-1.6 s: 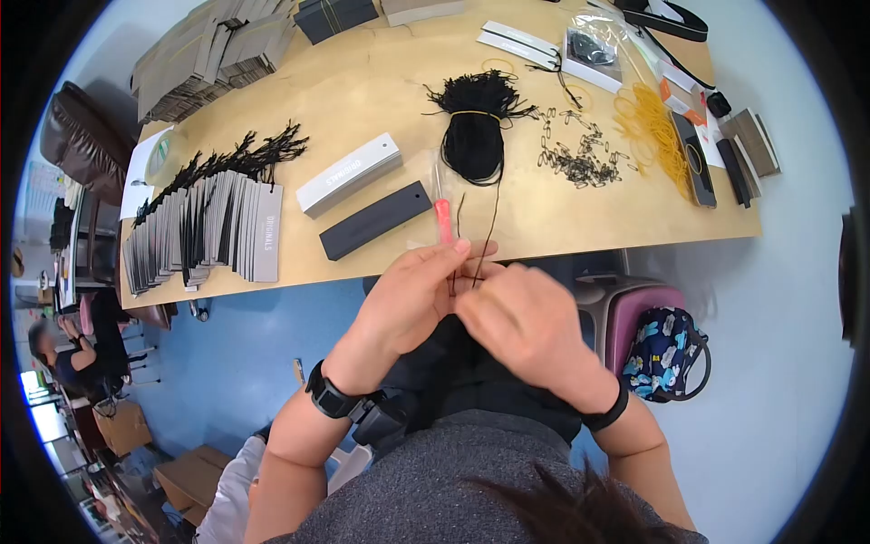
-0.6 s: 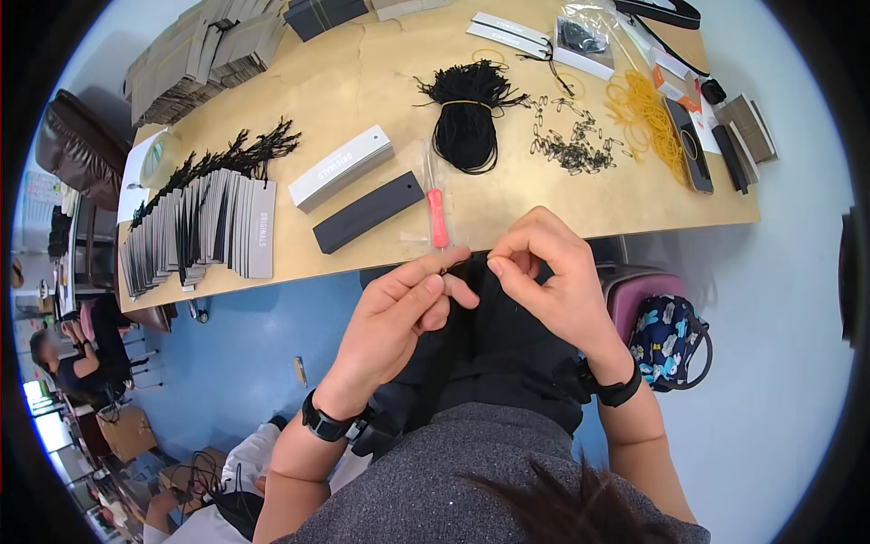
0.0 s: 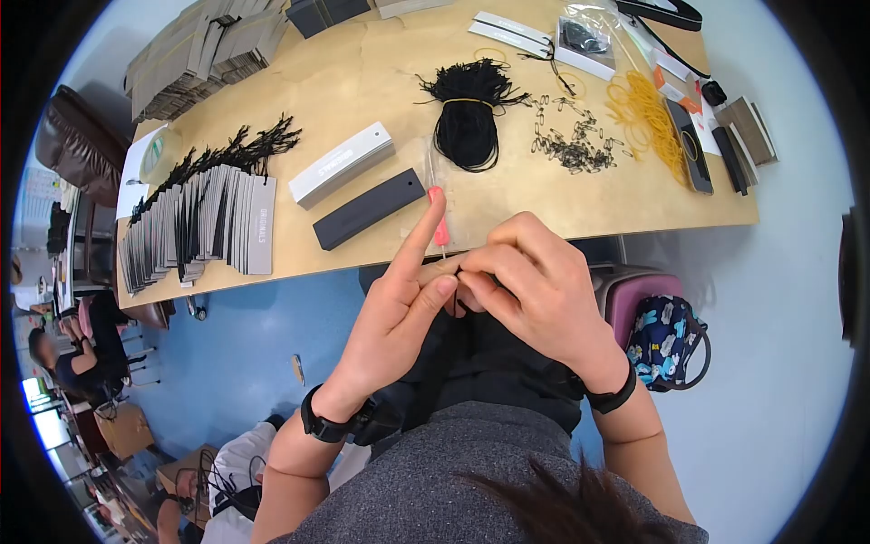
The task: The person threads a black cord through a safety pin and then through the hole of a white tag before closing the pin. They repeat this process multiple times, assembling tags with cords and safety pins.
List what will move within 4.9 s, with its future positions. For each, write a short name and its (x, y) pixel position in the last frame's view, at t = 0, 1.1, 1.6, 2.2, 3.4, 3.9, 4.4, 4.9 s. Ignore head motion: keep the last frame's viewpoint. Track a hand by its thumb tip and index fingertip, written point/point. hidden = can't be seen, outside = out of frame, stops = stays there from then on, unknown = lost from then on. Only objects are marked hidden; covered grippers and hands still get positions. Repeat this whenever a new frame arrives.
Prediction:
small safety pin: hidden (574, 181) (475, 263) (462, 273) (460, 290) hidden hidden hidden
left hand: (450, 275)/(433, 200) (460, 268)/(461, 267) (454, 268)/(458, 263) (450, 272)/(454, 267) (449, 283)/(459, 279) (457, 294)/(464, 291) (444, 278)/(447, 277) (448, 286)/(457, 275)
right hand: (473, 276)/(481, 266) (580, 191)/(584, 189) (481, 252)/(479, 278) (476, 273)/(482, 251) (483, 278)/(480, 261) (473, 298)/(479, 287) (466, 292)/(474, 279) (476, 286)/(488, 272)

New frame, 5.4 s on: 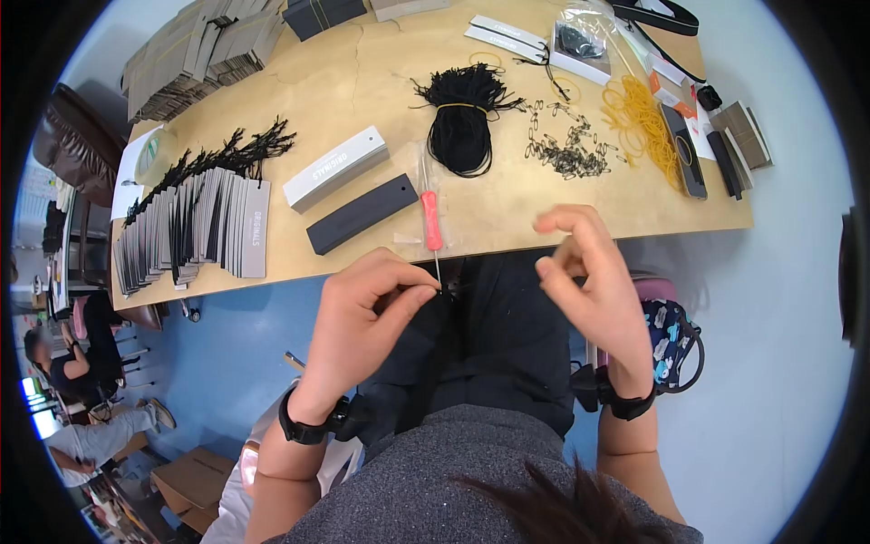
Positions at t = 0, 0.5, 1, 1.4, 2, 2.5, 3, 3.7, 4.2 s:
black cord: (444, 291) (456, 276) (463, 293) (466, 303) (471, 305) (458, 308) (458, 302) (457, 302) (439, 321)
white tag: (334, 165) (344, 154) (369, 197) (366, 196) (416, 302) (424, 298) (419, 279) (425, 302) (409, 327)
left hand: (425, 292)/(431, 284) (361, 160)/(353, 130) (380, 209)/(371, 175) (381, 207)/(373, 180) (426, 316)/(424, 276) (433, 312)/(428, 274) (427, 289)/(426, 266) (429, 301)/(435, 290) (419, 334)/(430, 313)
right hand: (537, 271)/(535, 245) (472, 281)/(475, 283) (480, 303)/(486, 303) (482, 311)/(489, 311) (487, 314)/(492, 313) (473, 318)/(479, 316) (473, 313)/(481, 308) (468, 309)/(475, 304) (453, 302)/(445, 289)

